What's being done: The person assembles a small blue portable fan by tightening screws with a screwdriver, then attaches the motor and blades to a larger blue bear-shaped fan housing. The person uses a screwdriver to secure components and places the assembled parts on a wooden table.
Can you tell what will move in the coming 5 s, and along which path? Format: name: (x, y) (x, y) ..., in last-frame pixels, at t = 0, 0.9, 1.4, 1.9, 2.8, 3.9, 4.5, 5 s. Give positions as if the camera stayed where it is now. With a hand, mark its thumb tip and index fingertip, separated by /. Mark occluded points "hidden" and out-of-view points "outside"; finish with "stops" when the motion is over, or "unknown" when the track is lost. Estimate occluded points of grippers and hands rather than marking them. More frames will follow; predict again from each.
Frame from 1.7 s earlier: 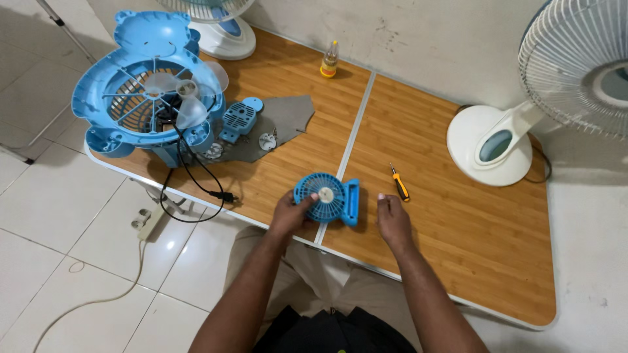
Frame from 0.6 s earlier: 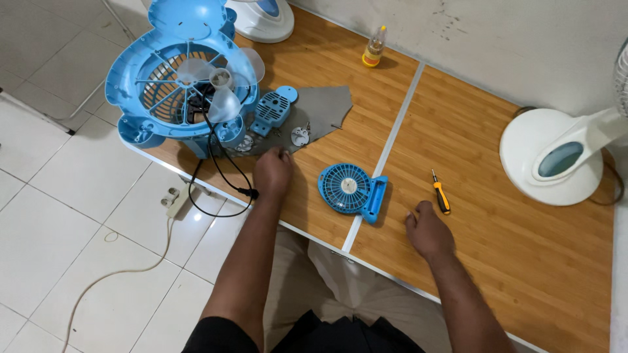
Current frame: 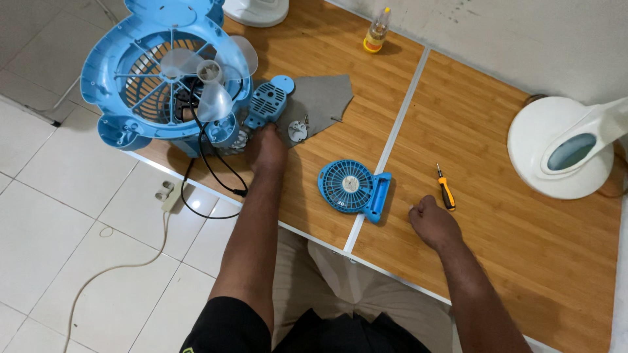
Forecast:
small metal screw: hidden (338, 184) (345, 214) (344, 213) hidden hidden hidden (331, 159)
left hand: (276, 131)/(274, 131) (331, 189)/(325, 167) (343, 212)/(341, 191) (341, 214)/(338, 194) (348, 205)/(317, 163) stops
right hand: (411, 208)/(422, 211) (382, 202)/(386, 195) (353, 218)/(352, 207) (351, 218)/(351, 211) (344, 165)/(345, 161) (334, 159)/(336, 157) stops

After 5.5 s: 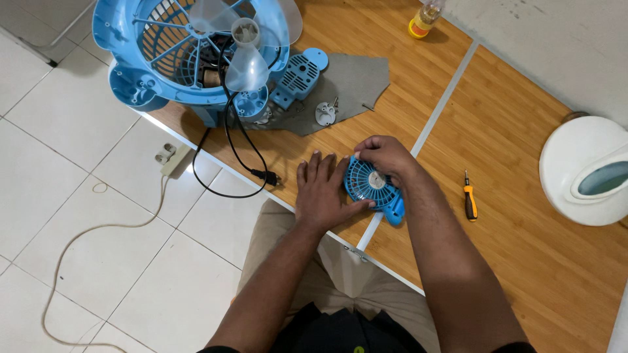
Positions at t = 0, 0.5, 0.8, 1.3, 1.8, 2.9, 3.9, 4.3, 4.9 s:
orange and black screwdriver: (470, 199) (468, 185) (471, 188) (394, 169) (375, 153) (371, 148) (358, 149) stops
right hand: (357, 154)/(356, 152) (461, 176)/(483, 168) (466, 198)/(474, 192) (398, 182)/(397, 165) (382, 161)/(378, 148) (377, 155)/(371, 144) (358, 154)/(365, 146) (356, 152)/(374, 146) (352, 149)/(366, 135)

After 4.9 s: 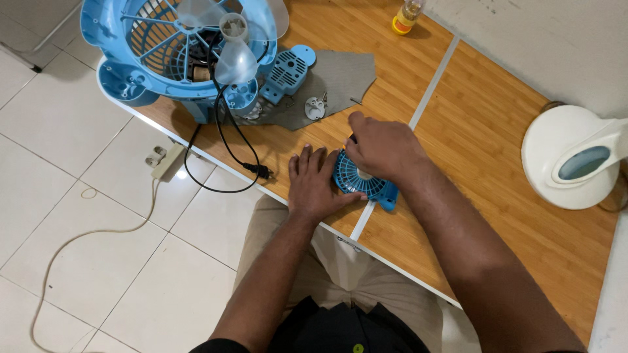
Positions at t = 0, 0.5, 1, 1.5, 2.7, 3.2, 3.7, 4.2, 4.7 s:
right hand: (344, 140)/(358, 126) (343, 139)/(361, 132) (348, 137)/(369, 133) (343, 141)/(361, 133) (345, 137)/(355, 123) (346, 139)/(367, 133) (345, 142)/(365, 139) (346, 147)/(359, 137) (350, 142)/(369, 137)

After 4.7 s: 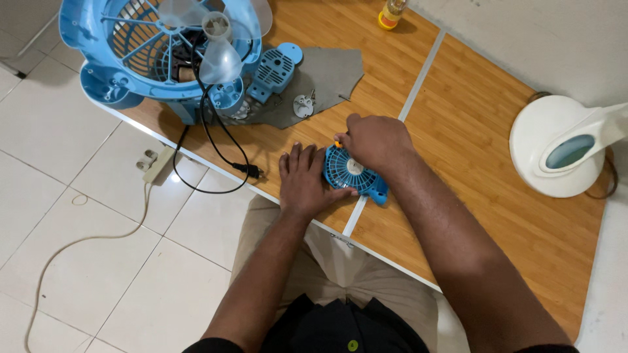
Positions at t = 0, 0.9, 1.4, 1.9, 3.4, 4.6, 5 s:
orange and black screwdriver: (341, 142) (378, 130) (416, 158) (406, 163) (370, 196) (332, 164) (326, 159)
left hand: (356, 198)/(322, 148) (358, 200)/(319, 147) (330, 172)/(321, 155) (315, 114)/(312, 109) (355, 193)/(358, 200) (335, 192)/(320, 165) (336, 190)/(320, 163)
right hand: (340, 138)/(359, 133) (377, 135)/(387, 127) (414, 163)/(423, 155) (405, 173)/(411, 162) (364, 202)/(371, 195) (337, 171)/(337, 165) (334, 165)/(335, 162)

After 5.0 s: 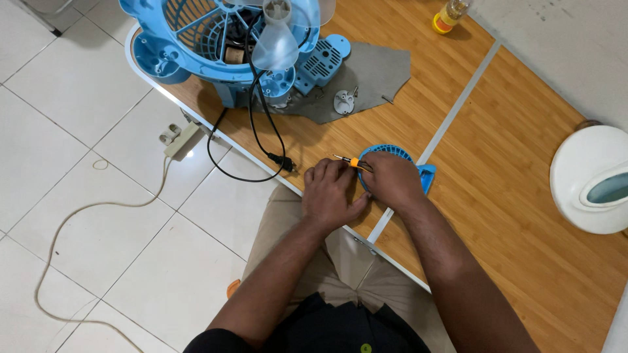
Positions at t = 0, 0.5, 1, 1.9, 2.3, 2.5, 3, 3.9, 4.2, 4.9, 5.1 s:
small blue portable fan: (394, 172) (391, 176) (388, 173) (386, 173) (379, 174) (378, 176) (387, 184) (385, 183) stops
orange and black screwdriver: (358, 164) (376, 159) (384, 164) hidden hidden hidden hidden (377, 151) stops
left hand: (364, 197)/(351, 167) (365, 196)/(352, 165) (366, 192)/(353, 165) (366, 191)/(355, 165) (366, 192)/(356, 166) (365, 191)/(356, 164) (360, 172)/(358, 162) (360, 165)/(360, 161) stops
right hand: (365, 171)/(367, 168) (370, 166)/(379, 150) (386, 174)/(389, 160) (383, 172)/(376, 162) (374, 172)/(372, 166) (373, 172)/(369, 165) (368, 172)/(366, 165) (376, 157)/(381, 126) stops

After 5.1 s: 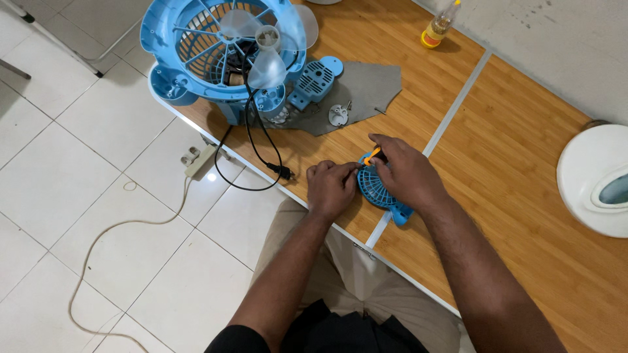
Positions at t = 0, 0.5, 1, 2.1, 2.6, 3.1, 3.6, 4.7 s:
left hand: (356, 173)/(359, 167) (356, 172)/(357, 166) (379, 202)/(358, 159) stops
right hand: (372, 160)/(373, 135) (373, 165)/(367, 143) (369, 162)/(370, 145) (363, 162)/(387, 162) (367, 160)/(389, 157) (364, 161)/(386, 151) (366, 161)/(376, 151) (371, 159)/(394, 155)

